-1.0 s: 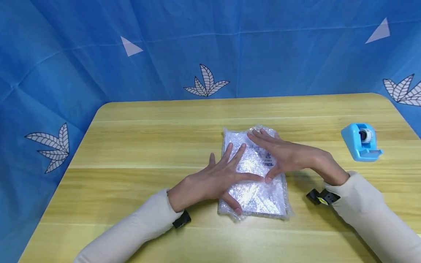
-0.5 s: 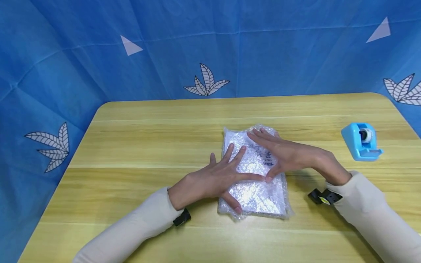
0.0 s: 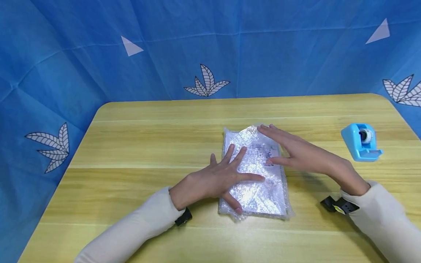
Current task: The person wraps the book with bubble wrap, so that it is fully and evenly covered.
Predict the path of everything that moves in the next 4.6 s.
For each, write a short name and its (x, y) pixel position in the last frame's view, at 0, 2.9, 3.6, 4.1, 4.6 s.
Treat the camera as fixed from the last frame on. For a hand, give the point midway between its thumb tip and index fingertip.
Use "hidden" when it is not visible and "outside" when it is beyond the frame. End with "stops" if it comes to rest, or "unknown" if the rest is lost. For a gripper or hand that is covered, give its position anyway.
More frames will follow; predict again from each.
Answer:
right hand: (262, 145) (372, 142) (371, 141) (371, 141) (370, 148)

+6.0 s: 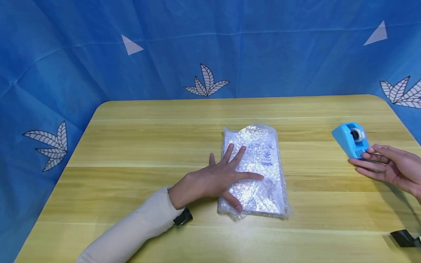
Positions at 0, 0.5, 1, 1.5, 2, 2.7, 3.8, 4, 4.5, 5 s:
blue tape dispenser: (351, 140) (354, 139) (356, 136) (359, 134) stops
right hand: (369, 148) (372, 149) (369, 148) (359, 148) (359, 153) (356, 155) (355, 152) (357, 153) (353, 156) (349, 151)

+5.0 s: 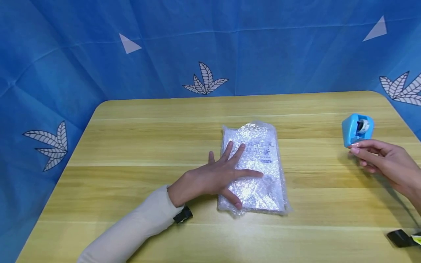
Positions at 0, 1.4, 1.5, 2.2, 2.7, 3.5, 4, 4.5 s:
small strip of clear tape: (351, 148) (323, 136) (321, 135) (285, 136) (260, 142) (248, 148) stops
right hand: (348, 148) (322, 136) (320, 136) (286, 137) (262, 142) (248, 148) stops

